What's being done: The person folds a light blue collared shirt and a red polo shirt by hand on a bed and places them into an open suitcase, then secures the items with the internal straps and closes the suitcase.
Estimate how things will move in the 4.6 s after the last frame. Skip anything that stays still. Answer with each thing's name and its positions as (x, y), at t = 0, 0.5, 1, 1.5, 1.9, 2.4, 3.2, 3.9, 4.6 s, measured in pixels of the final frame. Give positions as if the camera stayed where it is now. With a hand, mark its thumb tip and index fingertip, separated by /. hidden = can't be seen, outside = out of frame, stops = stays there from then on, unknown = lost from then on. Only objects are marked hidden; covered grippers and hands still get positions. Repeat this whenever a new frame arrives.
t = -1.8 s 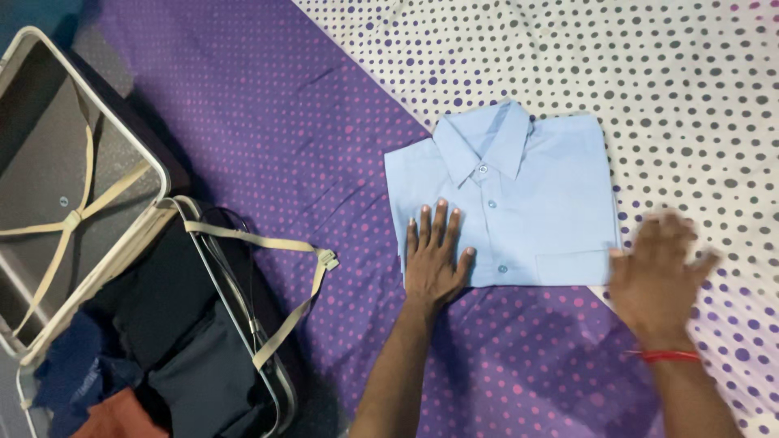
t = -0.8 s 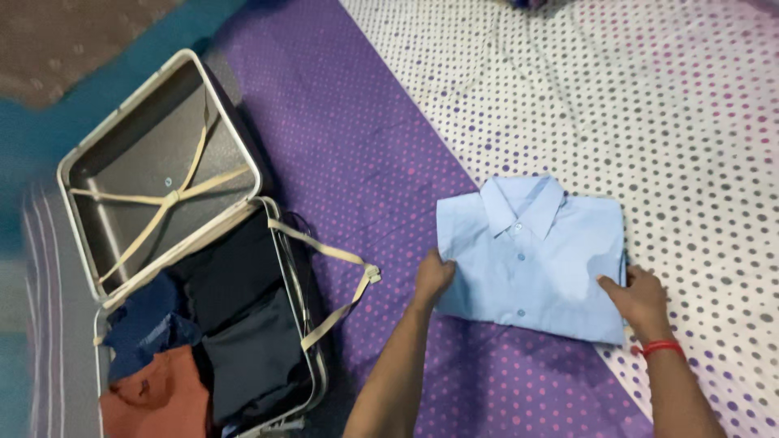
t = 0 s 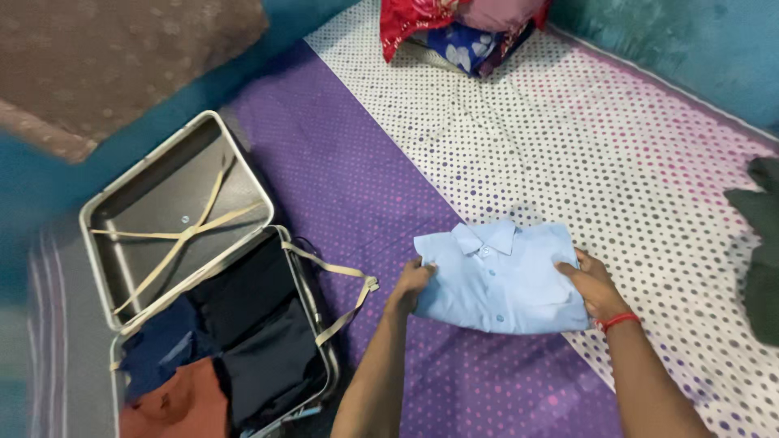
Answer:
light blue collared shirt: (500, 280) (496, 315) (476, 356) (483, 372) (504, 386) outside outside outside (273, 381)
left hand: (434, 266)/(433, 262) (415, 297)/(416, 282) (378, 336)/(381, 310) (375, 348)/(371, 316) (385, 370)/(369, 338) outside/(341, 424) outside outside (254, 426)/(252, 417)
right hand: (556, 265)/(554, 252) (567, 301)/(561, 283) (568, 354)/(561, 323) (579, 370)/(571, 334) (604, 381)/(590, 338) (541, 410)/(520, 365) outside/(325, 409) (300, 394)/(300, 369) (335, 359)/(340, 326)

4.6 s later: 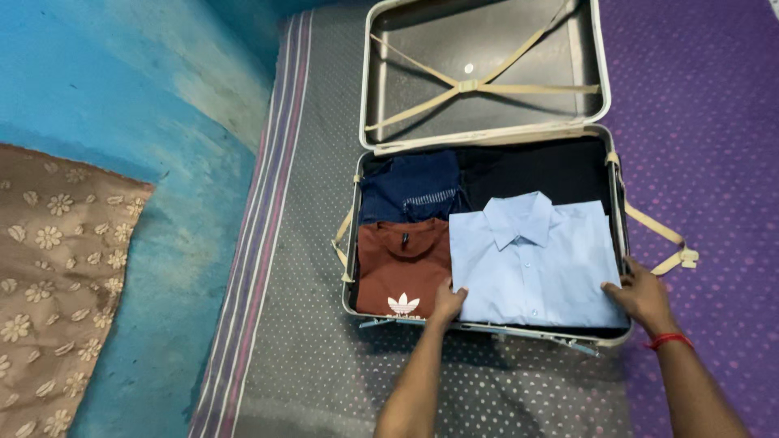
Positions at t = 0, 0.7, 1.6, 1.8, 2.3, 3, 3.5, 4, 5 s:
left hand: (469, 286)/(464, 276) (517, 314)/(510, 287) outside outside outside outside outside outside outside
right hand: (606, 286)/(627, 257) (712, 382)/(728, 364) outside outside outside unknown

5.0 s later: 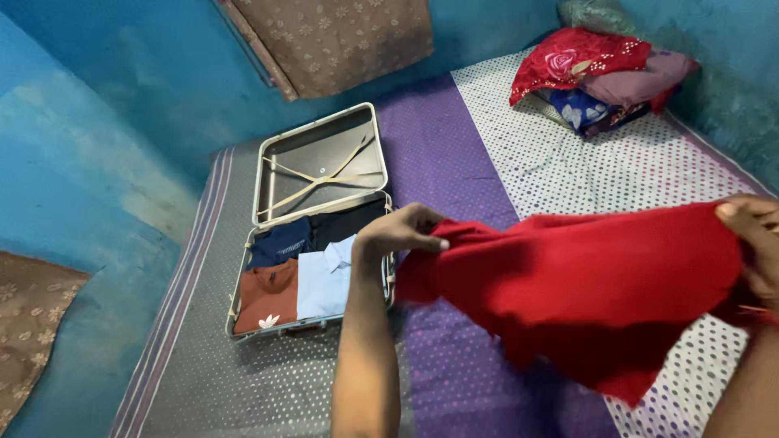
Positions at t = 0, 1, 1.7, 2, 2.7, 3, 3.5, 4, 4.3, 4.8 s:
red polo shirt: (584, 290) (536, 297) (542, 293) (546, 302) (550, 322) (550, 322) (559, 313) (582, 344) (581, 336) (579, 324)
left hand: (444, 244)/(451, 238) (490, 361)/(478, 340) (487, 361)/(488, 353) (448, 383)/(449, 377) (463, 356)/(460, 360) (452, 282)/(438, 276) (446, 240)/(444, 239) (514, 365)/(501, 361) (526, 427)/(514, 414) outside
right hand: (713, 212)/(701, 219) (593, 365)/(618, 367) (643, 408)/(639, 391) (705, 433)/(684, 403) (578, 360)/(576, 338) (474, 326)/(476, 310) (475, 360)/(478, 341) (541, 400)/(547, 395) (541, 418)/(538, 419) outside

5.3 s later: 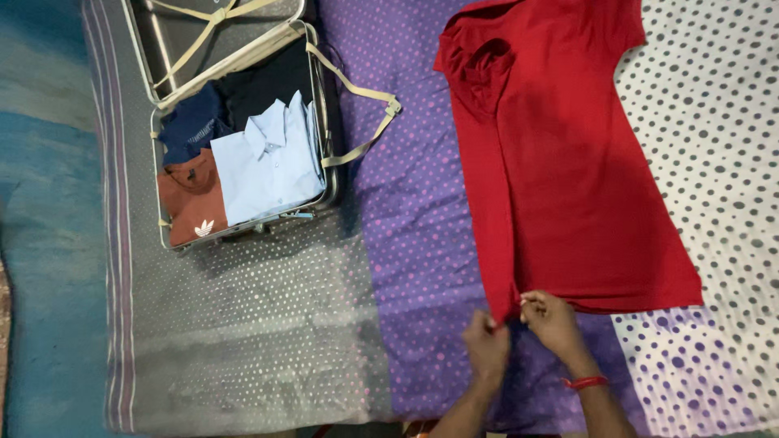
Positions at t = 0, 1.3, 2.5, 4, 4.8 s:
red polo shirt: (557, 156) (532, 146) (515, 149) (494, 166) (486, 96)
left hand: (500, 319)/(494, 322) (529, 87)/(529, 79) (480, 148)/(464, 133) (466, 189)/(464, 181) (490, 11)/(495, 8)
right hand: (524, 301)/(522, 297) (599, 89)/(607, 89) (533, 171)/(554, 135) (521, 186)/(524, 167) (494, 68)/(526, 30)

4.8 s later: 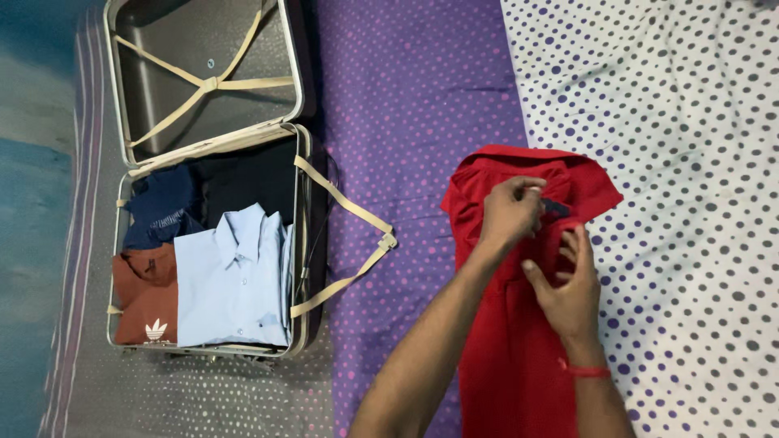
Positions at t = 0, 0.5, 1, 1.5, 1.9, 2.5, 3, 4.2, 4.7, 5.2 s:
red polo shirt: (517, 298) (521, 300) (532, 322) (547, 331) (549, 330) (552, 289) (550, 296) (536, 305) (586, 316) (587, 334)
left hand: (536, 193)/(542, 185) (519, 214)/(514, 202) (483, 306)/(473, 279) outside outside (481, 379)/(472, 375) (497, 401)/(494, 395) (489, 330)/(467, 319) (539, 324)/(545, 323) (582, 396)/(610, 407)
right hand: (532, 263)/(579, 229) (571, 251)/(586, 224) (586, 278)/(602, 259) outside outside (638, 396)/(640, 380) (619, 421)/(639, 405) (576, 325)/(606, 317) (643, 315)/(647, 302) (501, 373)/(515, 337)

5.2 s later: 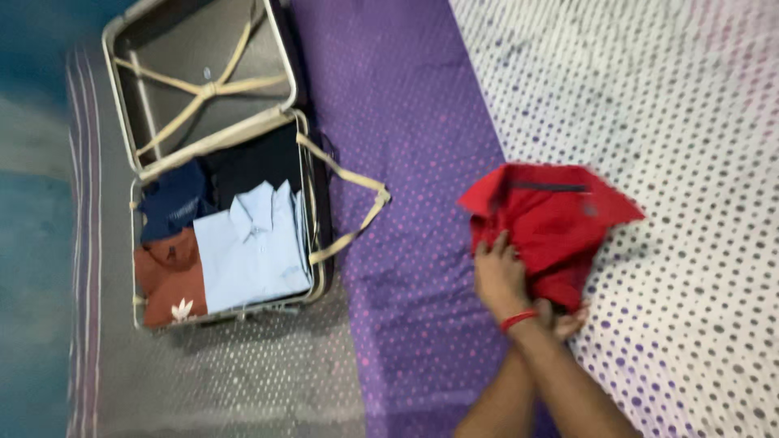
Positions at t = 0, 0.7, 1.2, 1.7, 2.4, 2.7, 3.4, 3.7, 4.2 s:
red polo shirt: (548, 229) (539, 240) (559, 284) (560, 283) (550, 282) (550, 287) (547, 279) stops
left hand: (555, 292)/(578, 297) (482, 273)/(478, 272) (515, 323)/(511, 313) (535, 314)/(542, 307) (535, 309)/(540, 305) (530, 316)/(531, 307) (539, 303)/(536, 299) (538, 301)/(535, 300) (526, 294)/(523, 291)
right hand: (485, 269)/(491, 238) (577, 291)/(582, 282) (579, 326)/(584, 322) (551, 320)/(554, 317) (547, 320)/(546, 313) (537, 315)/(540, 315) (538, 315)/(544, 307) (537, 312)/(544, 308) (535, 306)/(537, 303)

